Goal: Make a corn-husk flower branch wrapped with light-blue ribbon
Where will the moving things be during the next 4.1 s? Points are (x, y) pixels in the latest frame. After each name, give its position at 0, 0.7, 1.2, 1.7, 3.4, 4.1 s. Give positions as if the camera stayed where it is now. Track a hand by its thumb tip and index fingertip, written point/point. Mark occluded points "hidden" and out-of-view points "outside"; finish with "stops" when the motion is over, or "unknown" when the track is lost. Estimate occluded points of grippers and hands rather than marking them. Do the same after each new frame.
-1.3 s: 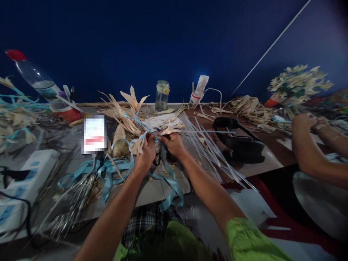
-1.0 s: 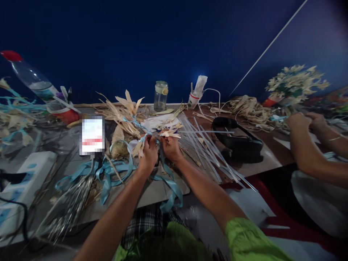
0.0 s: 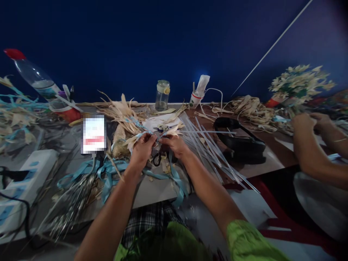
light-blue ribbon strip: (177, 181) (186, 181) (188, 182) (183, 178) (193, 178) (192, 184)
right hand: (158, 140)/(160, 140) (161, 141)/(163, 141) (160, 140)/(163, 141) (159, 139)/(164, 143) (168, 146)/(168, 147) (162, 141)/(161, 135)

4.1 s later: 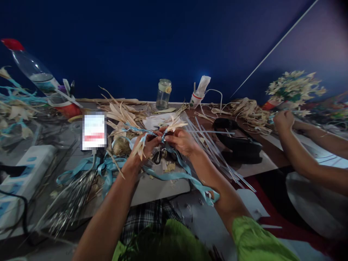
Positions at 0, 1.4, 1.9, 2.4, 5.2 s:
corn-husk flower branch: (142, 132) (147, 130) (153, 129) (155, 130) (142, 129)
light-blue ribbon strip: (194, 181) (180, 178) (177, 179) (178, 180) (176, 182)
right hand: (164, 139)/(163, 133) (162, 144)/(158, 142) (163, 148)/(162, 149) (164, 150)/(164, 150) (159, 146)/(159, 148)

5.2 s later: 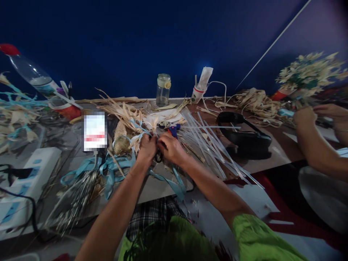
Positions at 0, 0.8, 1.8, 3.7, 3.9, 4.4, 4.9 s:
corn-husk flower branch: (141, 128) (143, 128) (142, 124) (147, 124) (151, 121) (147, 123) (161, 120)
left hand: (157, 136)/(155, 138) (163, 135)/(163, 136) (161, 132)/(161, 133) unknown
right hand: (159, 144)/(159, 146) (163, 141)/(164, 144) (164, 137)/(169, 138) (164, 142)/(165, 144) (164, 141)/(166, 143) (161, 139)/(164, 142) (165, 133)/(165, 131)

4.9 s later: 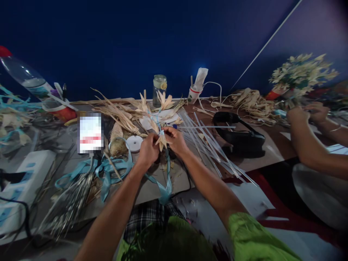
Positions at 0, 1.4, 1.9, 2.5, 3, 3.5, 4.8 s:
corn-husk flower branch: (157, 121) (149, 120) (140, 126) (147, 122) (157, 124) (144, 116) (143, 125)
right hand: (161, 134)/(161, 131) (158, 141)/(157, 140) (157, 142)/(160, 143) (157, 144)/(159, 144) (156, 144)/(158, 145) (165, 138)/(162, 137) (165, 135)/(163, 133)

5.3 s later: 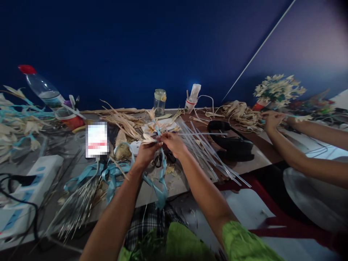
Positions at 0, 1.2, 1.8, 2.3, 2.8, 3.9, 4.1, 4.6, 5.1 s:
corn-husk flower branch: (156, 131) (157, 123) (158, 124) (146, 126) (146, 129) (149, 130) stops
blue hot glue gun: (169, 137) (169, 137) (169, 137) (170, 136) (175, 132) (176, 134) stops
left hand: (163, 144)/(162, 141) (156, 140)/(156, 141) (157, 140)/(154, 139) (154, 138)/(152, 138) (152, 137)/(149, 136) (150, 135)/(149, 136) (151, 136)/(149, 137) stops
right hand: (158, 137)/(161, 138) (155, 146)/(156, 146) (164, 146)/(165, 151) (168, 141)/(174, 142) (170, 134)/(172, 137) (175, 137)/(172, 135) (175, 138)/(173, 139) (175, 140)/(173, 144) (175, 140)/(174, 146)

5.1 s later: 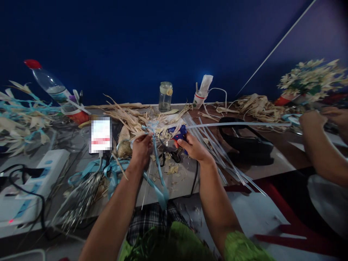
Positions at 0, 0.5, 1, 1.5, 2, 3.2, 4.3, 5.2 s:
corn-husk flower branch: (152, 128) (151, 127) (151, 127) (151, 128) (153, 130) (156, 129) (140, 133) (146, 135)
left hand: (154, 134)/(153, 136) (154, 135)/(152, 136) (153, 133)/(152, 134) (152, 133)/(153, 134) (154, 133)/(154, 135) (159, 144)/(159, 139) (154, 137)/(152, 133) (159, 142)/(157, 142)
right hand: (178, 139)/(177, 145) (179, 140)/(179, 144) (180, 129)/(178, 136) (163, 137)/(161, 138) (154, 140)/(158, 140) (162, 140)/(164, 143) (158, 141)/(161, 144) (159, 143)/(161, 144)

